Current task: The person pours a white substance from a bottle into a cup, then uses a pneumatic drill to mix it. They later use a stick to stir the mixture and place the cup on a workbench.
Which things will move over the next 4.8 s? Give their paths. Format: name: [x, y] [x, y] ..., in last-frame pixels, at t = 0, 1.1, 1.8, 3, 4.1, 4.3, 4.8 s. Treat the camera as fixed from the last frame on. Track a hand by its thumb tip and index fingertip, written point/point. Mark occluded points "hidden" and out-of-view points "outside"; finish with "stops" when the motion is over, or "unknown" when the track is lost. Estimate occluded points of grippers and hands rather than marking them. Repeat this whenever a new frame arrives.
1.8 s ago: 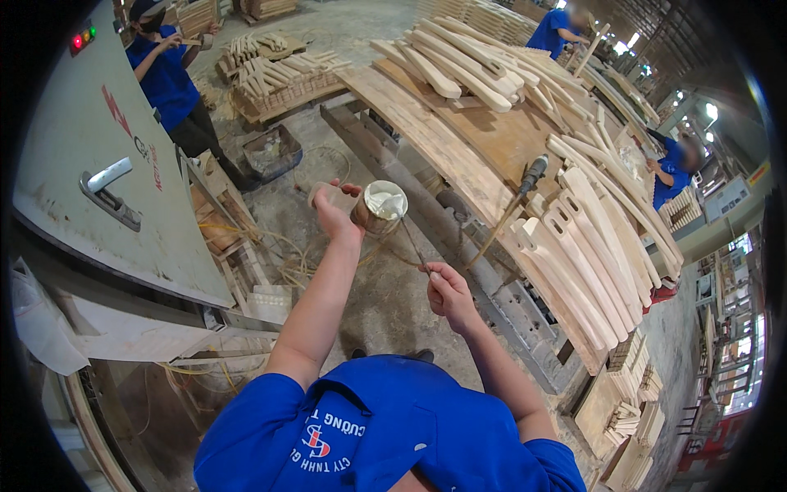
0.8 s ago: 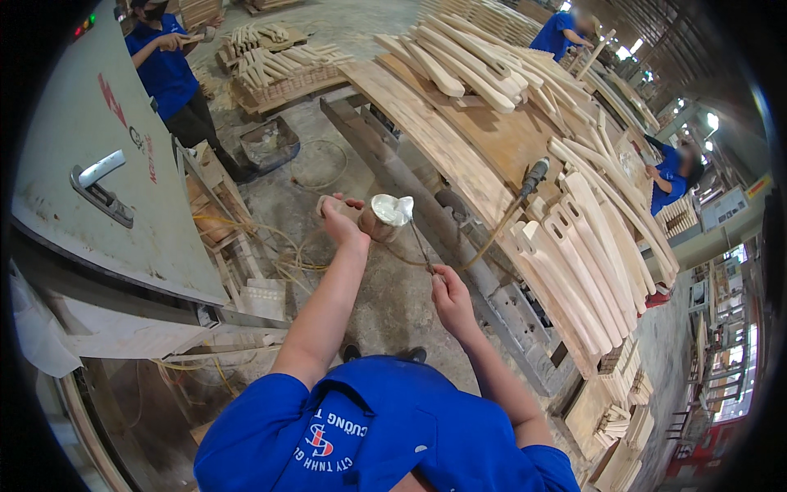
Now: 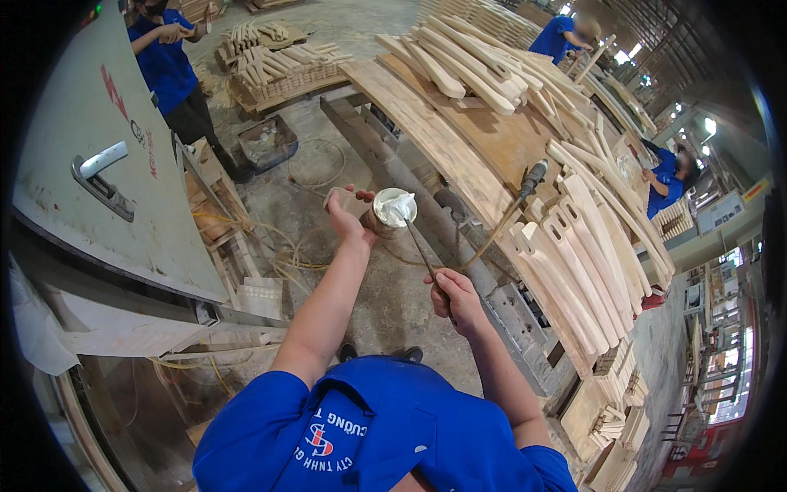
glue cup with wooden handle: [387, 212] [386, 217] [398, 225] [446, 239] [449, 152] [442, 148] [450, 152]
thin metal glue applicator stick: [424, 260] [433, 254] [420, 265] [488, 266] [478, 159] [469, 163] [464, 184]
left hand: [335, 192]/[351, 187] [336, 194]/[350, 193] [353, 190]/[364, 191] [410, 192]/[424, 193] [415, 125]/[416, 132] [410, 130]/[405, 132] [410, 138]/[401, 140]
right hand: [439, 274]/[427, 281] [447, 282]/[436, 289] [442, 288]/[427, 290] [505, 287]/[490, 290] [484, 182]/[485, 176] [478, 191]/[479, 183] [464, 215]/[468, 202]

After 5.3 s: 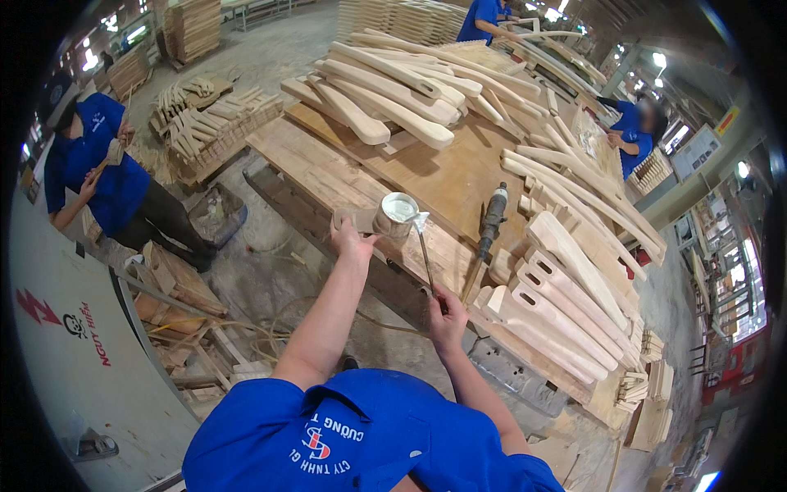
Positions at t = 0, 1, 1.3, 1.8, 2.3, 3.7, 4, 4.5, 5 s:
thin metal glue applicator stick: [427, 261] [426, 249] [423, 259] [427, 263] [423, 259] [404, 253] [354, 349] [314, 407] [296, 455]
left hand: [345, 213]/[335, 212] [350, 213]/[342, 210] [350, 217]/[341, 215] [351, 216]/[343, 214] [356, 212]/[347, 207] [331, 362]/[333, 360] [362, 427]/[356, 425] outside outside
right hand: [432, 297]/[436, 286] [433, 284]/[434, 275] [426, 295]/[430, 285] [430, 299]/[432, 290] [428, 283]/[428, 277] [420, 278]/[410, 277] [377, 362]/[369, 349] [308, 409]/[301, 399] [287, 458]/[290, 450]

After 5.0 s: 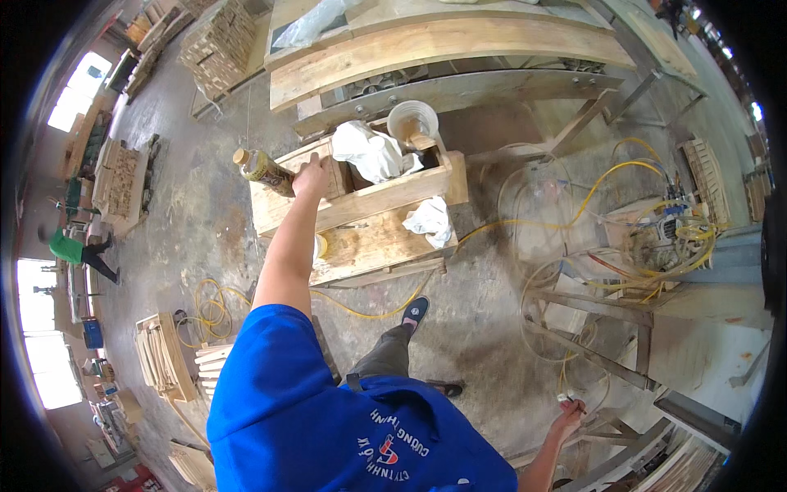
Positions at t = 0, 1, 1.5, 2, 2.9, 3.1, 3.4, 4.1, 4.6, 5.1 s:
thin metal glue applicator stick: [573, 405] [538, 391] [531, 359] [492, 359] [493, 326] [498, 326] [497, 313] [480, 304] [476, 301] [479, 275]
plastic drink bottle with green label: [268, 172] [193, 223] [211, 188] [211, 225] [346, 237] [348, 237] [342, 229] stops
sliding wooden box lid with knob: [293, 187] [293, 187] [293, 187] [293, 187] [293, 187] [293, 187] [293, 187] [252, 208] [239, 209] [240, 209]
left hand: [330, 159]/[317, 158] [231, 194]/[218, 194] [227, 208]/[210, 199] [211, 229]/[209, 222] [360, 253]/[347, 224] [360, 248]/[346, 224] [351, 253]/[340, 237] [291, 197]/[292, 195] [288, 210]/[294, 206] [296, 174]/[302, 189]
right hand: [579, 399]/[575, 398] [544, 383]/[545, 383] [542, 348]/[546, 353] [499, 357]/[500, 362] [496, 320]/[497, 322] [499, 320]/[501, 321] [499, 305]/[500, 308] [481, 302]/[481, 302] [480, 296]/[479, 294] [482, 276]/[479, 270]

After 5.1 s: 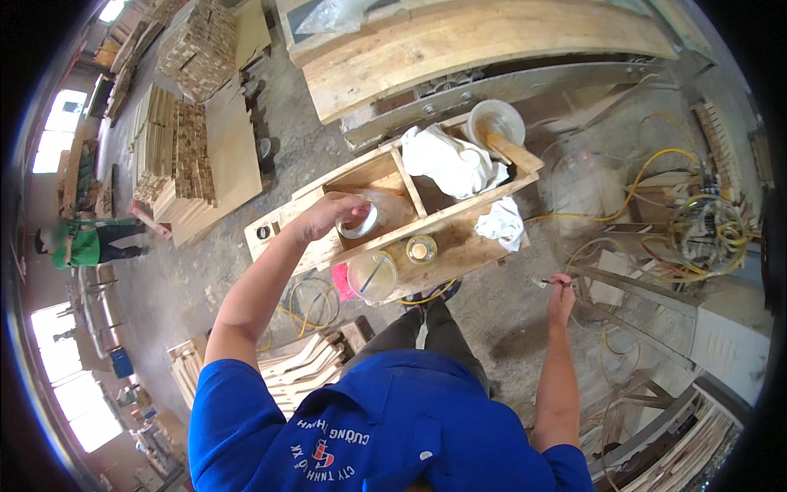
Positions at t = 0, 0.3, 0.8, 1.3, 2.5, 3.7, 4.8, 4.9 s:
thin metal glue applicator stick: [556, 282] [583, 290] [624, 305] [639, 312] [648, 337] [635, 332] [644, 328] [640, 327]
roll of white masking tape: [358, 220] [386, 217] [572, 274] [622, 296] [561, 286] [611, 319] [597, 324] [596, 321]
left hand: [363, 196]/[370, 212] [371, 203]/[400, 205] [564, 269]/[580, 256] [595, 311]/[591, 293] [573, 298]/[570, 287] [611, 334]/[616, 314] [612, 323]/[609, 316] [610, 319]/[607, 311]
right hand: [559, 282]/[556, 276] [591, 286]/[590, 275] [610, 302]/[614, 292] [620, 318]/[621, 312] [636, 327]/[638, 323] [624, 328]/[628, 322] [641, 309]/[641, 310] [640, 309]/[640, 310]

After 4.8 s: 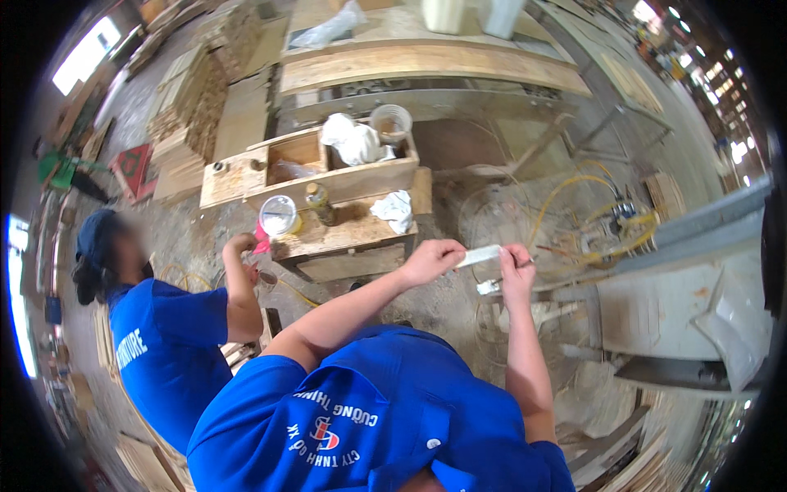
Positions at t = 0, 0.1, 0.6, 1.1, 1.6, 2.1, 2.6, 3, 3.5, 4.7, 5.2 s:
thin metal glue applicator stick: [509, 274] [503, 271] [491, 212] [554, 194] [560, 180] [559, 193] [536, 199] [516, 232] [506, 252] [494, 267] [486, 263]
sliding wooden box lid with knob: [235, 176] [235, 176] [235, 176] [235, 176] [235, 176] [253, 176] [284, 160] [289, 165] stops
roll of white masking tape: [449, 258] [447, 254] [439, 181] [320, 127] hidden hidden hidden hidden hidden hidden hidden
strip of white masking tape: [481, 255] [477, 251] [470, 182] [554, 155] [552, 146] [546, 163] [522, 167] [497, 190] [486, 208] [463, 256] [456, 257]
left hand: [463, 256]/[465, 256] [460, 251]/[460, 249] [446, 174]/[446, 175] [330, 133]/[326, 121] [301, 176]/[298, 168] [289, 163]/[281, 164] [331, 153]/[324, 143] [478, 185]/[485, 203] [476, 198]/[477, 205] [475, 246]/[474, 246] [468, 243]/[468, 245]
right hand: [500, 251]/[501, 253] [497, 248]/[498, 252] [488, 191]/[488, 194] [569, 165]/[568, 171] [572, 149]/[569, 154] [562, 160]/[563, 168] [537, 175]/[538, 174] [506, 207]/[509, 204] [483, 254]/[497, 231] [485, 257]/[480, 258] [476, 256]/[474, 253]

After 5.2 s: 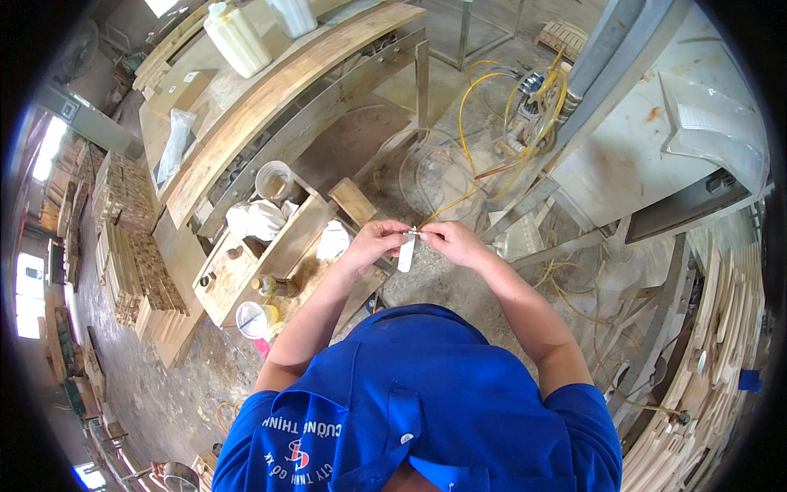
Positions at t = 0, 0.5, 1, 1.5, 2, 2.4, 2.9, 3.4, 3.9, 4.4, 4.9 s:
thin metal glue applicator stick: [438, 236] [431, 246] [422, 253] [411, 248] [407, 250] [407, 240] [407, 240] [409, 237] [418, 221] stops
strip of white masking tape: [407, 252] [392, 265] [384, 274] [389, 257] [390, 252] [391, 249] [390, 246] [392, 240] [402, 223] stops
left hand: [407, 233]/[409, 232] [401, 248]/[393, 246] [394, 264]/[392, 245] [395, 259]/[391, 254] [389, 259]/[381, 257] [391, 259]/[389, 262] [388, 255]/[387, 259] [391, 249]/[389, 255] [401, 253]/[400, 246] [408, 226]/[407, 238] [405, 226]/[410, 232]
right hand: [423, 238]/[422, 234] [408, 253]/[412, 248] [402, 259]/[403, 256] [405, 253]/[407, 251] [404, 252]/[405, 251] [406, 243]/[407, 239] [402, 242]/[407, 242] [400, 238]/[405, 240] [410, 220]/[411, 220] [413, 226]/[415, 225] [414, 222]/[415, 228]

